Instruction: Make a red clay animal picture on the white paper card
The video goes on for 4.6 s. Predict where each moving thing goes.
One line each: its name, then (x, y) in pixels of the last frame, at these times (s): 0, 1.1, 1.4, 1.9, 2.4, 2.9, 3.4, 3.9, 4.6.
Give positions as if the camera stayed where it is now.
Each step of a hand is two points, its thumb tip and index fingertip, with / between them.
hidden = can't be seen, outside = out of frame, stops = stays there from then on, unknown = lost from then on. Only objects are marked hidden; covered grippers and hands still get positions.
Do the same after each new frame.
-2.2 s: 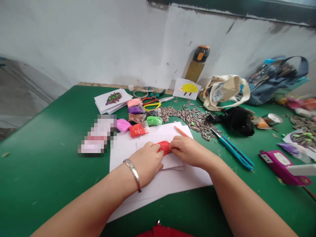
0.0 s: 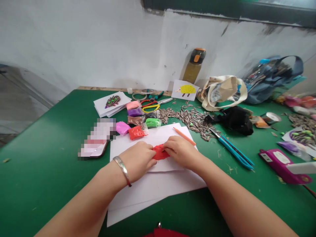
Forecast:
left hand: (156, 161)/(155, 163) (158, 160)/(151, 164) (158, 160)/(152, 163) (158, 162)/(151, 164) (157, 160)/(152, 163) (157, 160)/(151, 164) (158, 160)/(151, 164) (157, 160)/(151, 164) (151, 158)/(153, 162)
right hand: (168, 148)/(166, 153) (165, 144)/(164, 149) (164, 143)/(162, 147) (162, 142)/(160, 147) (163, 142)/(162, 147) (166, 142)/(163, 146) (171, 140)/(167, 145) (172, 140)/(169, 145) (169, 146)/(166, 152)

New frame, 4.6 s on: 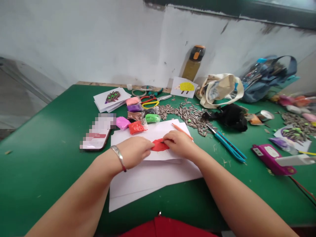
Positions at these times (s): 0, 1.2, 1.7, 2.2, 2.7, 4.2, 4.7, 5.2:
left hand: (150, 151)/(152, 155) (154, 148)/(152, 148) (154, 149)/(152, 148) (149, 145)/(151, 149) (152, 145)/(150, 148) (147, 144)/(153, 148) (145, 148)/(153, 152) (143, 147)/(149, 151)
right hand: (167, 141)/(165, 146) (166, 150)/(166, 155) (162, 150)/(162, 155) (161, 150)/(159, 153) (159, 148)/(159, 153) (160, 159)/(152, 155) (162, 156)/(153, 154) (161, 156)/(153, 156)

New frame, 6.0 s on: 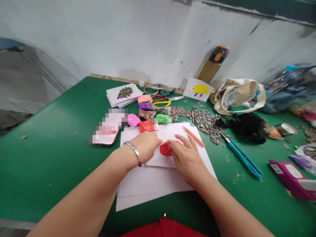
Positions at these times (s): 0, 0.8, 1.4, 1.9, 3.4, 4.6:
flattened red clay piece: (166, 149) (167, 148) (168, 148) (169, 150) (174, 149) (175, 148)
left hand: (154, 147)/(160, 150) (159, 150)/(160, 147) (159, 151)/(161, 147) (163, 157)/(160, 151) (173, 156)/(172, 143) (174, 155)/(171, 143)
right hand: (177, 152)/(169, 151) (172, 137)/(167, 140) (173, 138)/(168, 141) (176, 139)/(172, 143) (187, 143)/(182, 146) (190, 146)/(185, 149)

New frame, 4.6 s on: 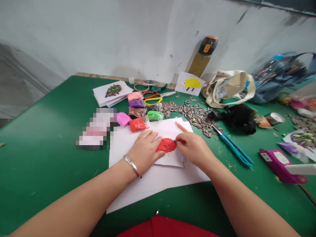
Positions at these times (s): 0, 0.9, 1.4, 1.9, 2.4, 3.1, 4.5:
right hand: (182, 142)/(177, 145) (183, 144)/(181, 149) (182, 141)/(182, 147) (178, 137)/(175, 142) (176, 137)/(172, 142) (176, 137)/(173, 142) (173, 144)/(172, 149)

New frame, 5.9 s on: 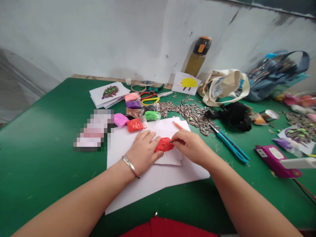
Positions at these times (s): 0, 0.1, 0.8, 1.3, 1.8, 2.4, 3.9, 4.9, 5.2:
dark sunflower seed: (171, 141) (172, 144) (165, 147) (166, 142) hidden hidden hidden hidden hidden
left hand: (165, 151)/(163, 140) (165, 152)/(163, 140) (165, 153)/(162, 140) (163, 155)/(162, 138) (156, 154)/(158, 142) (153, 156)/(157, 149) (157, 151)/(160, 140) stops
right hand: (177, 141)/(173, 145) (177, 143)/(174, 147) (170, 148)/(166, 149) (170, 143)/(165, 142) (173, 155)/(161, 152) (174, 161)/(159, 154) (176, 158)/(158, 147) (176, 152)/(164, 140) (175, 151)/(164, 139)

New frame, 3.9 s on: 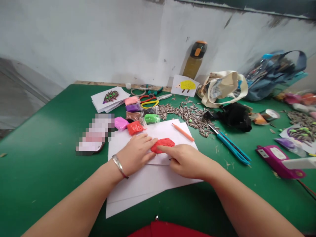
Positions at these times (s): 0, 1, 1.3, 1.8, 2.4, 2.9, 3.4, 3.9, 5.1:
right hand: (175, 160)/(158, 150) (175, 154)/(164, 142) (175, 153)/(164, 141) (174, 152)/(162, 141) (173, 151)/(161, 140) (176, 135)/(172, 135) (176, 135)/(169, 135) (174, 135)/(169, 139) (179, 138)/(175, 144)

